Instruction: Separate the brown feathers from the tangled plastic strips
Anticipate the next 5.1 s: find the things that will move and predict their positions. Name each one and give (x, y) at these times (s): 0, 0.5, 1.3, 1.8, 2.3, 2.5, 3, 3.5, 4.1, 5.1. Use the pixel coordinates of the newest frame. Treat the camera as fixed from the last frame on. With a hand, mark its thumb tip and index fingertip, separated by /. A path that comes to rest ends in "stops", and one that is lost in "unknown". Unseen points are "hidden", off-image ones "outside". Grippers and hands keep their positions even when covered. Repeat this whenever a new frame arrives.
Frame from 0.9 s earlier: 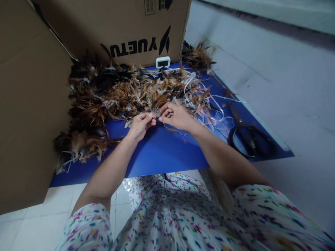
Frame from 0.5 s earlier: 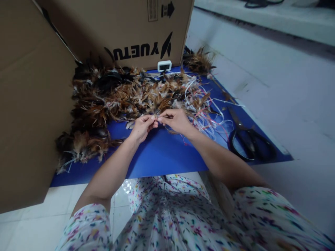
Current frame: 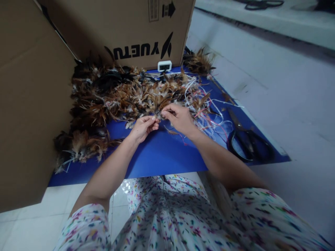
small bunch of brown feathers: (158, 109) (158, 109) (158, 109) (157, 108) (158, 109) (158, 109) (157, 108) (156, 106) (126, 93) (116, 89)
left hand: (156, 118)/(158, 121) (159, 118)/(159, 122) (158, 118)/(159, 122) (159, 118)/(159, 122) (160, 118)/(159, 123) (160, 118)/(159, 122) (161, 117)/(159, 122) (157, 117)/(155, 121) (134, 99)/(132, 109) (121, 95)/(122, 105)
right hand: (162, 112)/(162, 114) (161, 113)/(160, 116) (161, 115)/(160, 117) (159, 116)/(159, 118) (160, 115)/(160, 117) (160, 115)/(160, 118) (158, 117)/(158, 119) (165, 108)/(164, 109) (171, 131)/(172, 132) (133, 122)/(133, 120)

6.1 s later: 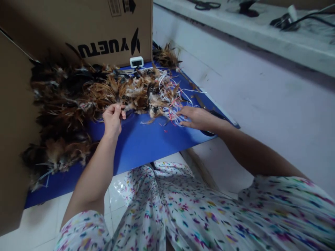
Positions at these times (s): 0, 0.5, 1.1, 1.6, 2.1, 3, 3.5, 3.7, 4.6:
small bunch of brown feathers: (115, 94) (118, 95) (120, 96) (122, 95) (126, 96) (138, 104) (135, 101) (134, 100) (137, 104)
red plastic strip: (173, 114) (172, 112) (170, 103) (170, 108) hidden hidden hidden hidden hidden
short thin pink tie: (164, 128) (164, 128) (164, 128) (164, 128) (163, 127) (150, 117) (142, 111) (141, 111) (142, 115)
left hand: (122, 100)/(121, 109) (125, 102)/(124, 110) (127, 103)/(125, 111) (128, 103)/(126, 111) (131, 104)/(129, 112) (144, 113)/(141, 119) (139, 110)/(139, 116) (139, 109)/(138, 116) (141, 111)/(140, 118)
right hand: (181, 123)/(176, 116) (174, 110)/(173, 113) (172, 84)/(174, 87) (165, 96)/(165, 94) (166, 132)/(166, 133) unknown

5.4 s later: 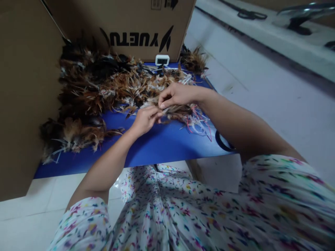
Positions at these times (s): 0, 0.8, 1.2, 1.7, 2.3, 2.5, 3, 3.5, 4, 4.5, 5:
small bunch of brown feathers: (163, 105) (161, 97) (160, 104) (156, 93) (155, 93) (155, 94) (156, 94) (156, 98) stops
left hand: (163, 113)/(161, 119) (158, 108)/(157, 116) (159, 113)/(160, 118) (154, 102)/(153, 108) (154, 106)/(154, 113) (152, 106)/(153, 111) (151, 107)/(152, 110) (155, 104)/(152, 109) (150, 106)/(151, 108) (157, 105)/(152, 107) (156, 104)/(152, 108)
right hand: (160, 110)/(162, 109) (161, 112)/(162, 114) (157, 108)/(161, 110) (152, 105)/(155, 106) (154, 103)/(157, 105) (156, 104)/(160, 106) (155, 105)/(160, 106) (154, 109)/(158, 109) stops

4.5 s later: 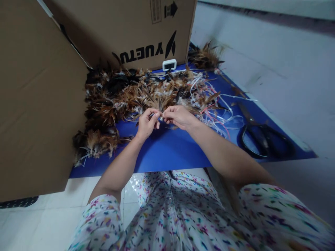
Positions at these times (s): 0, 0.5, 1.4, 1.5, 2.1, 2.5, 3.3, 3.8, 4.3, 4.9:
left hand: (160, 112)/(158, 115) (160, 112)/(158, 115) (160, 113)/(154, 113) (160, 113)/(155, 114) (162, 114)/(157, 115) (164, 115)/(160, 116) (165, 117)/(161, 119) (163, 114)/(159, 115) stops

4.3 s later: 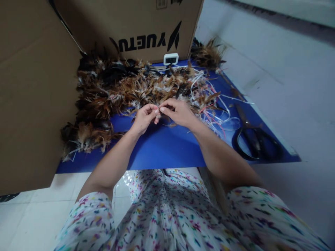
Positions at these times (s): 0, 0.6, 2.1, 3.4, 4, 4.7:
small bunch of brown feathers: (163, 105) (163, 107) (164, 110) stops

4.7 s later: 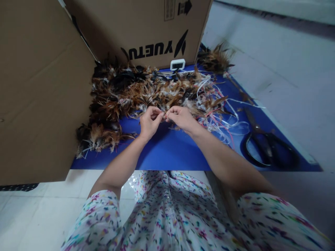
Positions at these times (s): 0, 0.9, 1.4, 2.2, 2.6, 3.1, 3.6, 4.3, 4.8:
small bunch of brown feathers: (170, 116) (167, 116) (167, 116) (170, 111) (154, 102) (148, 93) (76, 127) (82, 141) hidden
left hand: (163, 113)/(159, 112) (158, 112)/(156, 111) (158, 108)/(154, 110) (160, 111)/(161, 113) (157, 108)/(154, 112) (149, 104)/(150, 103) (73, 141)/(74, 139) (65, 158)/(68, 152) (105, 131)/(107, 124)
right hand: (166, 116)/(167, 117) (168, 116)/(168, 118) (168, 114)/(167, 115) (169, 103)/(171, 107) (178, 94)/(172, 104) (170, 105)/(167, 112) (164, 117)/(164, 118) (162, 115)/(162, 115) (190, 144)/(185, 139)

